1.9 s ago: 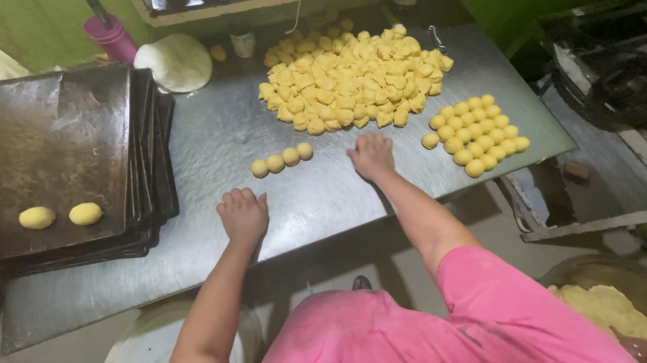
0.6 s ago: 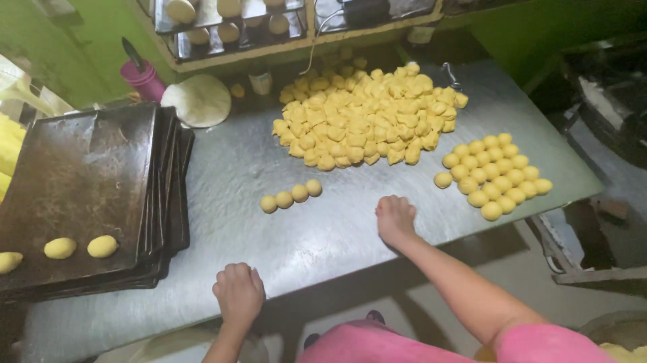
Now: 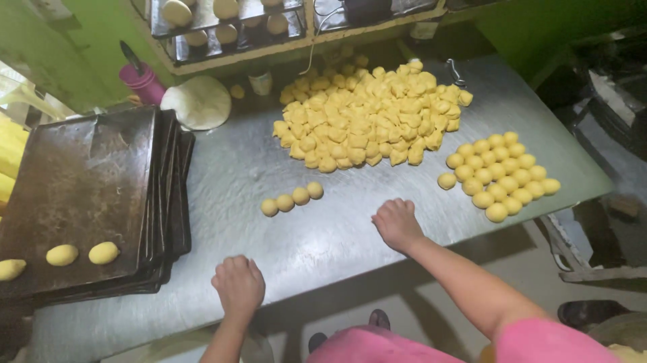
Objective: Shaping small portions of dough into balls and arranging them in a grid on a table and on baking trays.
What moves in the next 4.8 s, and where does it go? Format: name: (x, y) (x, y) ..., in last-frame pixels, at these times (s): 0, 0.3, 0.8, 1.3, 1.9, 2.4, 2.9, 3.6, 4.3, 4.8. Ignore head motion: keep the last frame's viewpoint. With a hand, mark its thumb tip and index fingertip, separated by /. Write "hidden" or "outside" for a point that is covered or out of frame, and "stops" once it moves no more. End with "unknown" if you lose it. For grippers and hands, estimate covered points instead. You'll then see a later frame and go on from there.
left hand: (251, 263)/(246, 269) (247, 237)/(245, 243) (237, 219)/(236, 230) (243, 223)/(241, 233) (252, 229)/(250, 242) (252, 225)/(250, 236) (246, 227)/(245, 236) (261, 232)/(260, 240) (269, 246)/(264, 241) (278, 224)/(271, 210)
right hand: (372, 217)/(382, 221) (347, 197)/(360, 201) (348, 188)/(360, 193) (363, 189)/(374, 196) (365, 182)/(372, 192) (361, 186)/(374, 192) (358, 180)/(370, 183) (348, 196)/(358, 199) (329, 209)/(334, 197) (280, 224)/(283, 207)

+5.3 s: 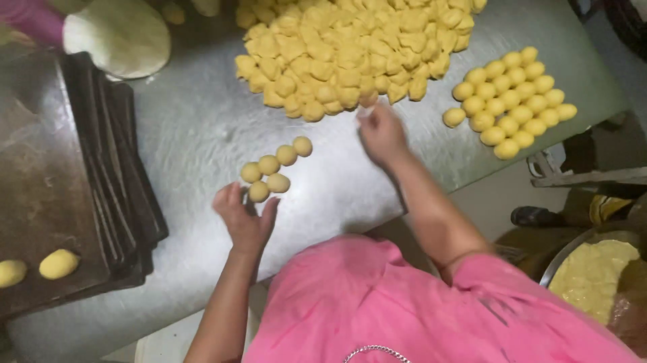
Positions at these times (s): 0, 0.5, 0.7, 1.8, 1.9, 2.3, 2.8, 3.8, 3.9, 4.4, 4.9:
left hand: (278, 199)/(238, 183) (415, 79)/(407, 60) (421, 1)/outside (230, 212)/(217, 219) (249, 249)/(237, 249) (242, 228)/(230, 232) (234, 225)/(224, 229) (230, 225)/(219, 234) (237, 253)/(232, 256) (226, 246)/(225, 244) (219, 230)/(217, 226)
right hand: (360, 117)/(369, 119) (444, 10)/(449, 21) (453, 119)/(454, 122) (351, 157)/(364, 154) (370, 184)/(377, 181) (361, 160)/(370, 158) (361, 154)/(370, 153) (365, 160)/(372, 163) (378, 178)/(382, 181) (379, 175)/(389, 182) (359, 163)/(374, 170)

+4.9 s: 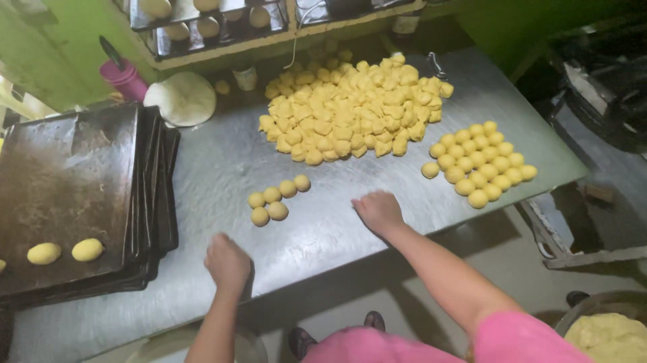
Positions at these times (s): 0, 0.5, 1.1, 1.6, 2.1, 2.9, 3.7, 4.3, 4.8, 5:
yellow dough ball: hidden hidden hidden hidden hidden hidden hidden hidden (218, 240) (88, 225)
yellow dough ball: hidden hidden hidden hidden hidden hidden hidden hidden (316, 178) (166, 186)
left hand: (229, 245)/(228, 243) (229, 244)/(227, 244) (235, 259)/(232, 257) (227, 237)/(229, 243) (233, 234)/(229, 239) (228, 257)/(223, 255) (226, 228)/(218, 220) (229, 220)/(227, 220) (227, 241)/(216, 229) (90, 229)/(81, 215)
right hand: (353, 199)/(367, 209) (360, 202)/(372, 211) (366, 217)/(376, 218) (359, 202)/(373, 200) (354, 191)/(373, 189) (367, 183)/(380, 193) (333, 184)/(344, 191) (314, 191)/(333, 194) (315, 184)/(317, 172) (170, 194)/(158, 178)

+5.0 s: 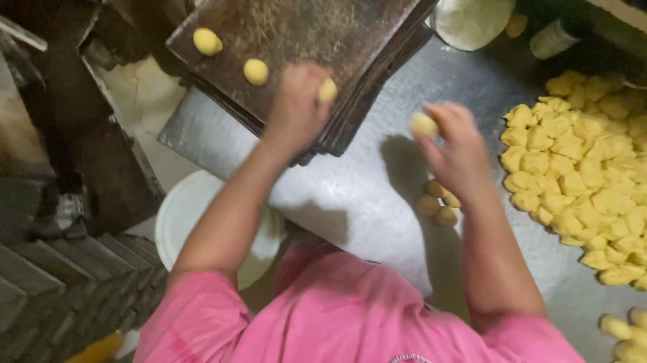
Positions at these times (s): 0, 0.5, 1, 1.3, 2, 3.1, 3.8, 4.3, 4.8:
yellow dough ball: (435, 188) (431, 173) (427, 157) (425, 146) (242, 7) stops
yellow dough ball: (452, 199) hidden hidden hidden outside outside stops
yellow dough ball: (476, 206) (476, 206) (449, 193) (454, 158) outside outside stops
yellow dough ball: (429, 206) (429, 206) (429, 206) (429, 206) hidden (442, 211) outside outside hidden
yellow dough ball: (446, 216) (446, 216) (446, 216) (446, 216) hidden hidden outside outside outside
yellow dough ball: (327, 91) (282, 39) stops
yellow dough ball: (424, 125) (315, 57) stops
left hand: (324, 96)/(332, 78) (305, 72)/(300, 25) (442, 200)/(453, 188) (433, 155)/(441, 141) outside (433, 217)/(450, 201) outside outside (435, 43)/(459, 20)
right hand: (420, 136)/(425, 109) (393, 99)/(413, 65) (451, 203)/(457, 184) (463, 168)/(467, 151) outside (498, 272)/(511, 265) (378, 11)/outside (366, 0)/outside (526, 316)/(536, 335)

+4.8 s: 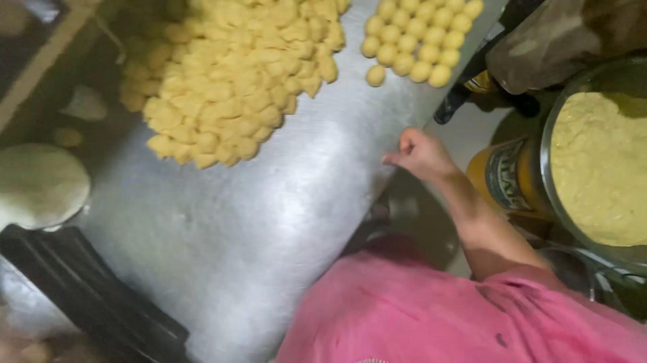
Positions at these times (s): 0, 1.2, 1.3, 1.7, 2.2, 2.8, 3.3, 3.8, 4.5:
yellow dough ball: (376, 75) (189, 251) (66, 306) (47, 322) (26, 340) stops
yellow dough ball: (421, 72) (422, 108) (405, 104) (52, 300) outside outside hidden hidden outside
yellow dough ball: (440, 76) (421, 92) (419, 94) (66, 286) outside outside stops
left hand: (65, 295)/(34, 283) (200, 262)/(205, 257) (82, 297)/(58, 306) (36, 352)/outside outside outside outside (315, 134)/(300, 100) (366, 165)/(373, 144)
right hand: (384, 159)/(404, 150) (406, 102)/(391, 84) (399, 108)/(383, 92) (58, 305)/(53, 290) outside (9, 324)/outside (335, 161)/(336, 150) (413, 75)/(420, 58) (385, 167)/(379, 144)

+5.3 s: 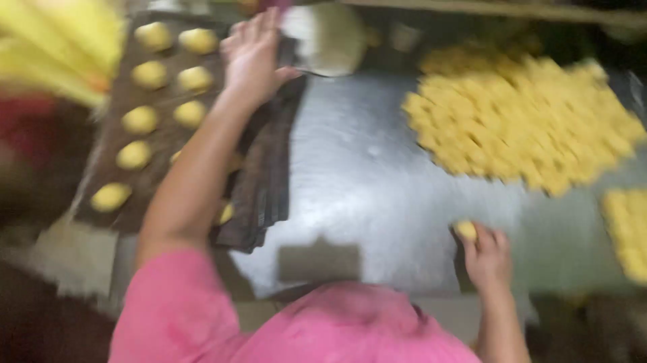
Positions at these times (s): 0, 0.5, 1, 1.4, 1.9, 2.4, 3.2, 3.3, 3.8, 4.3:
yellow dough ball: (465, 231) (609, 238) (606, 260) stops
yellow dough piece: hidden hidden (565, 196) (569, 264) (565, 259) hidden hidden hidden hidden hidden
yellow dough piece: hidden hidden hidden (531, 183) (629, 159) hidden hidden hidden hidden hidden
left hand: (297, 76)/(272, 8) (431, 258)/(429, 218) (492, 252)/(477, 222) (533, 209)/(533, 179) (638, 162)/(617, 165) (418, 259)/(402, 259) (393, 242)/(380, 240) (400, 236)/(388, 236) (398, 237)/(387, 236) (405, 229)/(388, 234)
right hand: (468, 237)/(475, 224) (612, 240)/(640, 240) (551, 206)/(572, 186) (561, 271)/(573, 268) (560, 264)/(565, 249) (521, 261)/(525, 257) (506, 227)/(513, 225) (493, 211)/(502, 211) (501, 216)/(501, 215) (508, 232)/(510, 235)

